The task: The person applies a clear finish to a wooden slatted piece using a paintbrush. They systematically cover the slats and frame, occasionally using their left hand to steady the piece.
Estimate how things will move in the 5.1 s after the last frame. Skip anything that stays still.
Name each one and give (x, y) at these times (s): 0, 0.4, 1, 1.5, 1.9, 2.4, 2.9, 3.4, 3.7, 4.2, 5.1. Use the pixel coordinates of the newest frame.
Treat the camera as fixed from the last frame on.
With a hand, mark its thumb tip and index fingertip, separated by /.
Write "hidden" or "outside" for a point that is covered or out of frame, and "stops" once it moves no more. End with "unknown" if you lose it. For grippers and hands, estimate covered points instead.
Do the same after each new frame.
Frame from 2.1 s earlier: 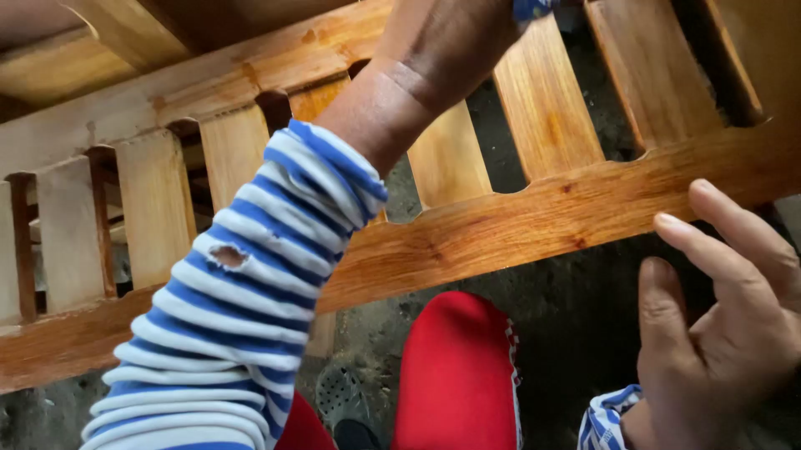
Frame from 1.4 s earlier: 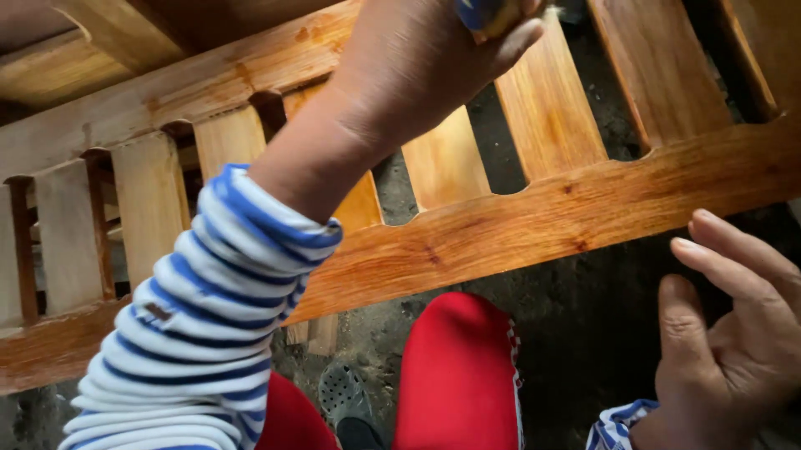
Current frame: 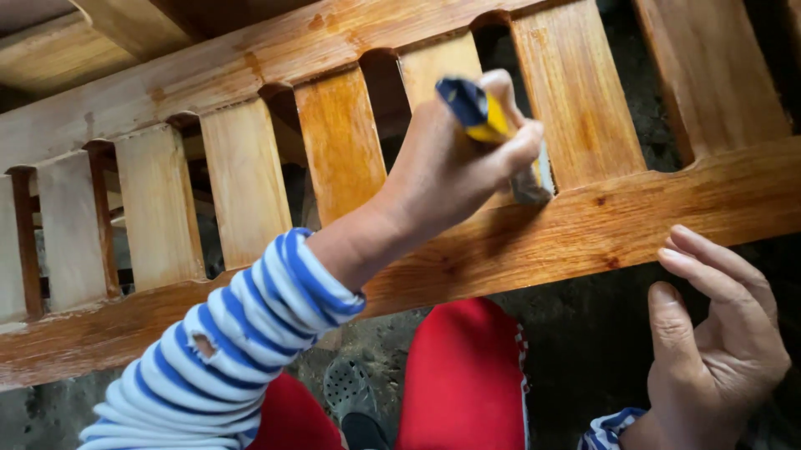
paintbrush with yellow and blue handle: (498, 127) (443, 37) (445, 60) (495, 33) (489, 38) (554, 56) (460, 4) (491, 145) (465, 5) (494, 106) outside
left hand: (538, 122)/(518, 138) (496, 28)/(487, 56) (502, 53)/(484, 72) (499, 4)/(505, 31) (501, 12)/(478, 63) (551, 97)/(521, 73) (478, 30)/(469, 50) (513, 179)/(503, 164) (482, 26)/(469, 35) (487, 132)/(495, 130) (504, 16)/(481, 21)
right hand: (659, 277)/(673, 254) (656, 286)/(670, 262) (654, 288)/(666, 266) (654, 289)/(665, 266) (650, 287)/(660, 266) (691, 298)/(699, 281) (763, 357)/(763, 351) (622, 343)/(625, 335) (621, 339)/(619, 336) (618, 329)/(616, 324) outside

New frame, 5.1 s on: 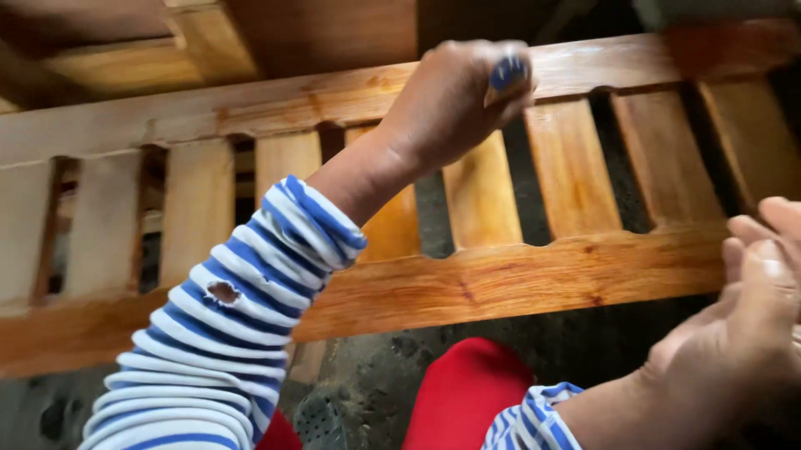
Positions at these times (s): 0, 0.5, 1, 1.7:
paintbrush with yellow and blue handle: (504, 79) (596, 175) (563, 78) (564, 70)
left hand: (531, 98)/(515, 99) (588, 184)/(589, 192) (580, 90)/(569, 93) (580, 85)/(560, 84)
right hand: (768, 254)/(775, 209) (775, 262)/(786, 220) (793, 285)/(798, 238) (790, 276)/(795, 234)

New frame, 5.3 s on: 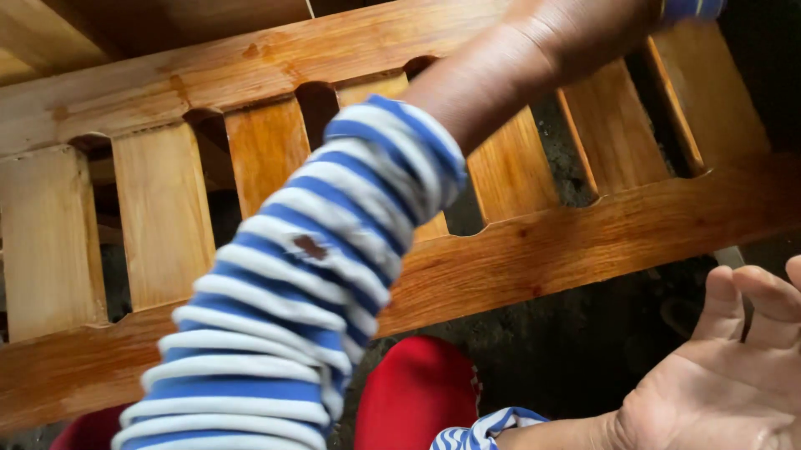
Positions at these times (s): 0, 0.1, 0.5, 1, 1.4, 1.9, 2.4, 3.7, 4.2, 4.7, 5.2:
paintbrush with yellow and blue handle: hidden hidden hidden (532, 16) (473, 24) (449, 121) (577, 144) (580, 39) (716, 132) (436, 13) (376, 174)

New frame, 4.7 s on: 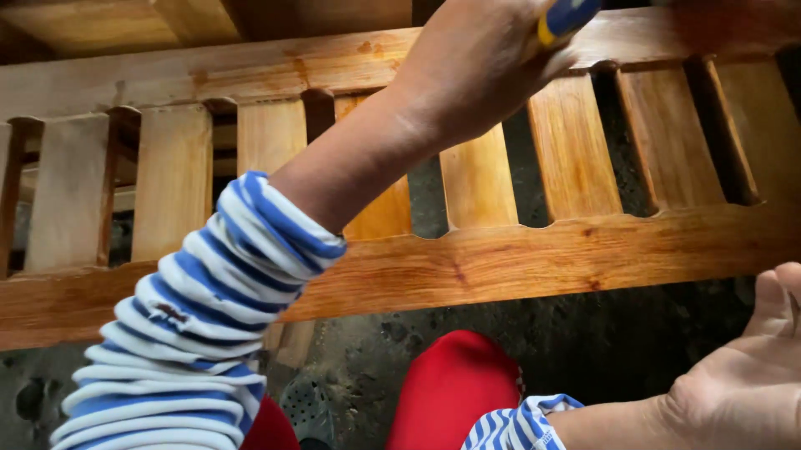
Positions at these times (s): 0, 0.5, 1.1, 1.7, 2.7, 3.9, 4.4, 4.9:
paintbrush with yellow and blue handle: (554, 27) (484, 153) (555, 141) (501, 61) (433, 178) (502, 65) (487, 198) (419, 77)
left hand: (574, 56)/(556, 37) (507, 191)/(484, 196) (552, 176)/(540, 161) (507, 96)/(502, 96) (470, 206)/(464, 199) (527, 62)/(506, 63) (461, 197)/(501, 201) (452, 99)/(443, 96)

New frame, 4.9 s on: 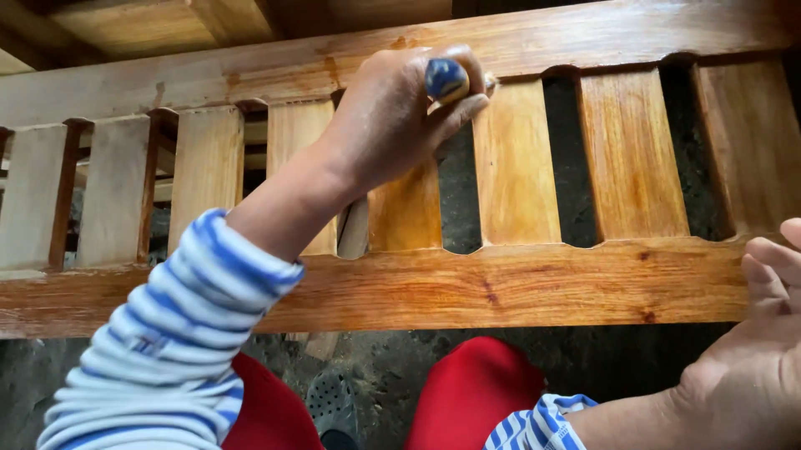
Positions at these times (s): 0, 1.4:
paintbrush with yellow and blue handle: (454, 81) (607, 137)
left hand: (490, 105)/(480, 103) (637, 169)/(618, 167)

